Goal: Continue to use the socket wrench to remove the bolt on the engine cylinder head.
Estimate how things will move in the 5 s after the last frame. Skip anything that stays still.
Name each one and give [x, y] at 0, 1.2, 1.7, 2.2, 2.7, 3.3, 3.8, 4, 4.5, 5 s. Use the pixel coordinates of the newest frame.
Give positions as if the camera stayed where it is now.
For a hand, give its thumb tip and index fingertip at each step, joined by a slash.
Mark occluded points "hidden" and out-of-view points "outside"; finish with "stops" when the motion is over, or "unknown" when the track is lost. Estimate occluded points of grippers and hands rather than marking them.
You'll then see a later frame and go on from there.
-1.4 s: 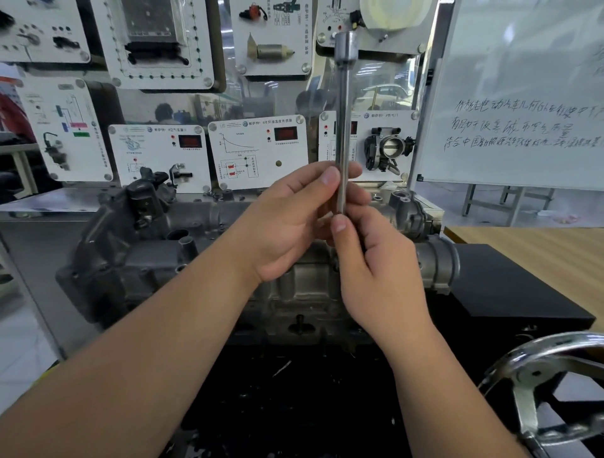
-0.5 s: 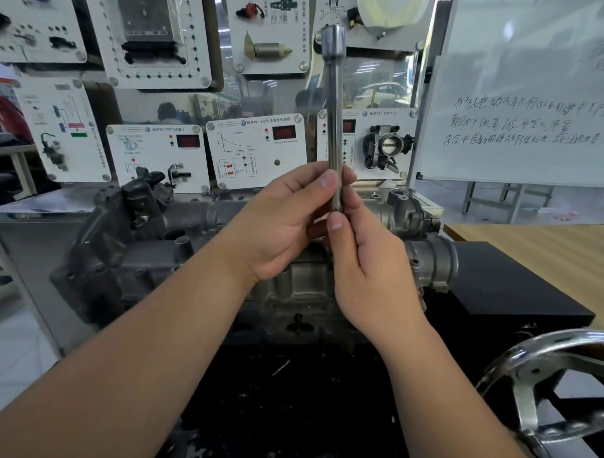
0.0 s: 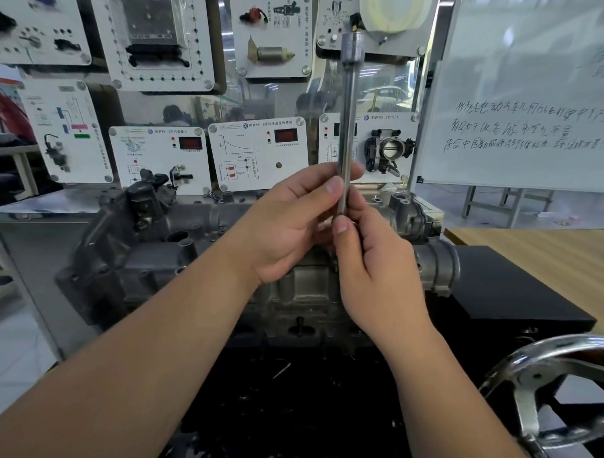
left hand: [338, 184]/[366, 175] [335, 177]/[368, 173] [339, 182]/[359, 183] [342, 190]/[359, 187] [339, 192]/[349, 184] [335, 181]/[366, 179] [340, 186]/[359, 180] [337, 183]/[365, 171] [340, 176]/[368, 169] [338, 178]/[361, 179]
right hand: [343, 219]/[331, 198] [340, 217]/[324, 219] [331, 221]/[324, 218] [336, 219]/[329, 209] [341, 216]/[333, 204] [336, 217]/[328, 226] [340, 219]/[332, 200] [341, 219]/[325, 214] [340, 215]/[325, 210] [338, 216]/[326, 208]

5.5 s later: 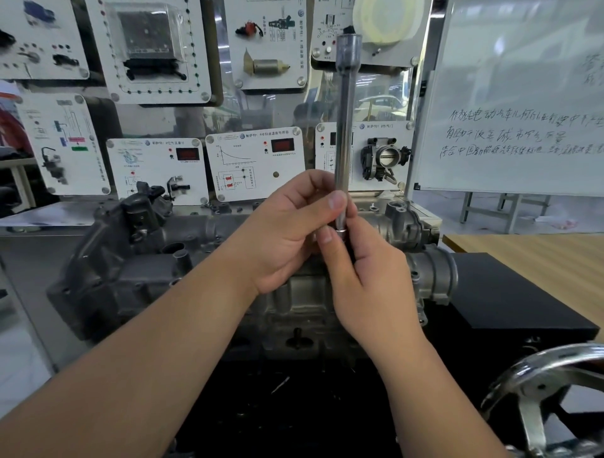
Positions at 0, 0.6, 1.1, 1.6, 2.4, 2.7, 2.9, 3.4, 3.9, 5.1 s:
left hand: [340, 198]/[350, 193] [333, 186]/[355, 193] [326, 183]/[357, 187] [326, 178]/[356, 181] [338, 198]/[351, 203] [330, 182]/[359, 183] [332, 189]/[355, 189] [331, 185]/[361, 187] [327, 184]/[360, 180] [333, 187]/[362, 181]
right hand: [327, 230]/[327, 212] [330, 226]/[318, 204] [338, 225]/[321, 221] [336, 225]/[320, 241] [324, 227]/[320, 217] [339, 223]/[322, 213] [343, 222]/[324, 213] [339, 224]/[320, 220] [334, 223]/[318, 226] [330, 227]/[334, 195]

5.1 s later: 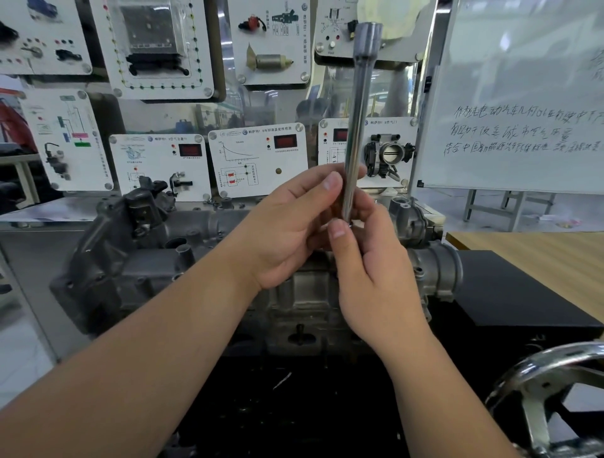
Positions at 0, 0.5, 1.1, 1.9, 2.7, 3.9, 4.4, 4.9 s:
chrome socket wrench extension bar: [355, 135] [347, 133] [337, 135] [336, 134] [340, 134] [336, 134] [326, 135] [335, 133]
left hand: [337, 181]/[367, 175] [339, 181]/[364, 183] [343, 189]/[341, 192] [339, 186]/[354, 192] [351, 185]/[355, 184] [336, 191]/[354, 184] [351, 199]/[343, 194] [348, 203]/[339, 195]
right hand: [334, 221]/[338, 189] [339, 219]/[329, 192] [338, 221]/[320, 228] [323, 227]/[335, 197] [335, 223]/[323, 223] [333, 223]/[326, 219] [334, 222]/[326, 223] [325, 228]/[327, 220]

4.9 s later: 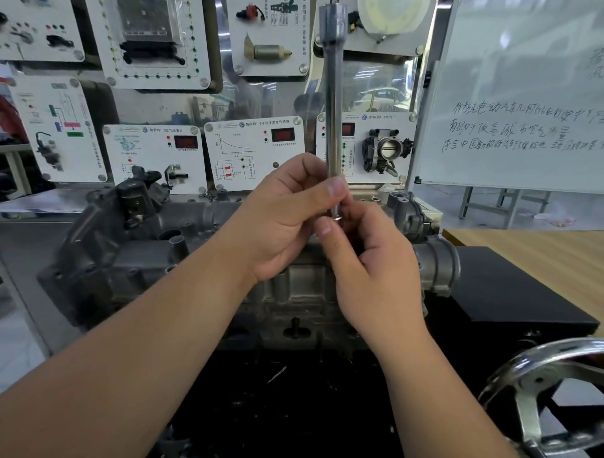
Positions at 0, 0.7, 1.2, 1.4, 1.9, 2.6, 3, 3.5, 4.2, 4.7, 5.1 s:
chrome socket wrench extension bar: [334, 123] [339, 120] [350, 121] [347, 123] [355, 118] [337, 118] [344, 118] [354, 120] [336, 119] [343, 119] [354, 120]
left hand: [346, 195]/[337, 187] [327, 170]/[359, 175] [348, 175]/[359, 179] [340, 185]/[355, 185] [342, 188]/[361, 185] [359, 199]/[346, 188] [339, 185]/[353, 181] [341, 181]/[361, 180] [340, 175]/[360, 180] [357, 184]/[353, 184] [341, 190]/[345, 185]
right hand: [322, 220]/[324, 212] [339, 213]/[320, 213] [341, 213]/[323, 213] [332, 214]/[334, 189] [337, 214]/[333, 192] [333, 217]/[330, 207] [330, 214]/[333, 188] [329, 212]/[333, 196] [334, 212]/[322, 222] [334, 215]/[326, 218] [328, 215]/[336, 214]

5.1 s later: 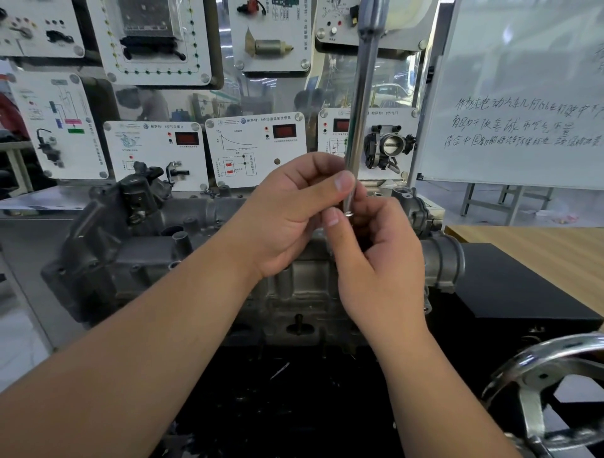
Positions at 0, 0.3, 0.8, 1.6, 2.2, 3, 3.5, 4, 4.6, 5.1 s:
chrome socket wrench extension bar: [359, 113] [346, 112] [356, 113] [350, 113] [349, 114] [362, 112] [365, 113] [353, 113] [342, 117] [350, 114]
left hand: [345, 185]/[350, 180] [335, 164]/[363, 171] [340, 173]/[369, 174] [343, 179]/[357, 178] [340, 171]/[374, 171] [342, 178]/[368, 176] [348, 184]/[358, 182] [339, 171]/[370, 170] [336, 166]/[370, 168] [336, 168]/[367, 173]
right hand: [332, 210]/[340, 209] [344, 205]/[328, 197] [343, 205]/[328, 210] [337, 209]/[327, 219] [341, 205]/[326, 212] [339, 209]/[337, 231] [336, 206]/[335, 230] [343, 207]/[329, 212] [342, 209]/[326, 199] [339, 208]/[326, 218]

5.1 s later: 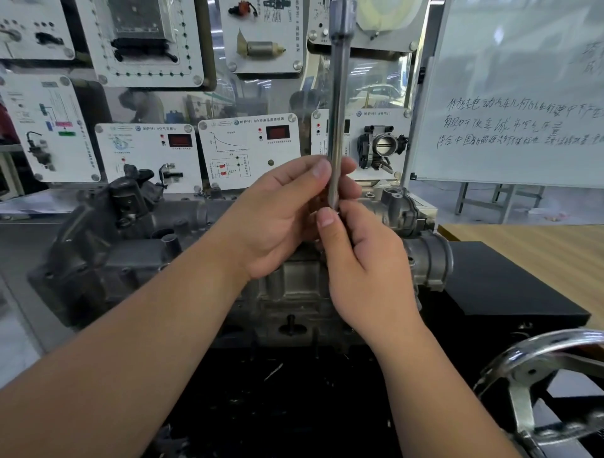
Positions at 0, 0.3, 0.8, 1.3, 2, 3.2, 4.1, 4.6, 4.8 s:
left hand: [324, 169]/[354, 173] [337, 191]/[333, 182] [331, 183]/[346, 178] [330, 179]/[348, 179] [350, 190]/[337, 182] [352, 198]/[333, 183] [333, 178]/[347, 175] [342, 185]/[350, 183] [329, 182]/[342, 179]
right hand: [328, 209]/[316, 219] [315, 213]/[324, 199] [320, 211]/[326, 198] [315, 211]/[321, 187] [317, 212]/[317, 209] [317, 210]/[320, 211] [326, 207]/[316, 206] [322, 207]/[321, 196] [327, 206]/[318, 212]

